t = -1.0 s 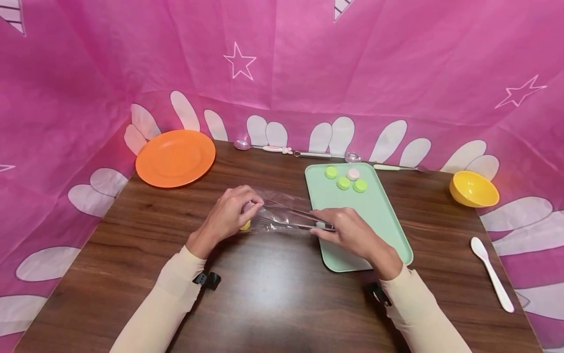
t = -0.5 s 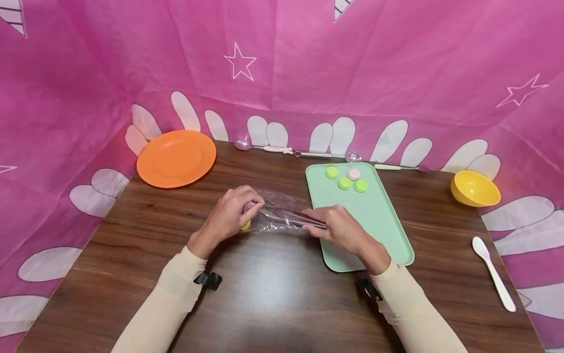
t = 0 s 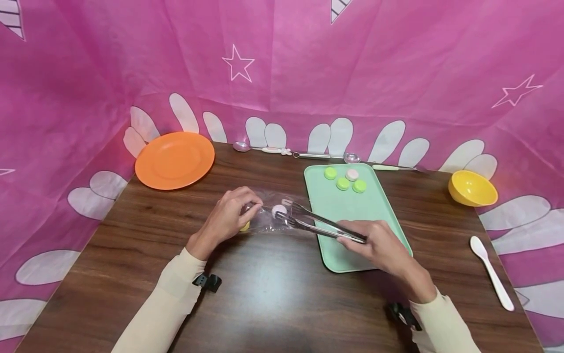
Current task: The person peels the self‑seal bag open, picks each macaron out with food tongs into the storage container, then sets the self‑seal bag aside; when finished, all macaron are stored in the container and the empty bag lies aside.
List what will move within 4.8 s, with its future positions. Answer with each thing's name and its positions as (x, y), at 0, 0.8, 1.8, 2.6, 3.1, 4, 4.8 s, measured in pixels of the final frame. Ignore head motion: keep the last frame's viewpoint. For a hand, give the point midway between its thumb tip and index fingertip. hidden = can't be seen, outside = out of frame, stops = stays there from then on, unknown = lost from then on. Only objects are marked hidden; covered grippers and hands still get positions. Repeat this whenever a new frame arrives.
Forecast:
metal food tongs: (323, 225) (381, 216) (312, 227) (285, 224) (280, 226) (364, 204) (408, 197)
pink macaron: (279, 211) (346, 196) stops
yellow macaron: (244, 227) (244, 227) (244, 227) hidden hidden (325, 185) (324, 186)
clear self-seal bag: (276, 213) (278, 212) (277, 212) (276, 222) (274, 225) (274, 212) (275, 212)
right hand: (345, 235) (407, 231) (338, 237) (303, 230) (297, 232) (388, 219) (426, 213)

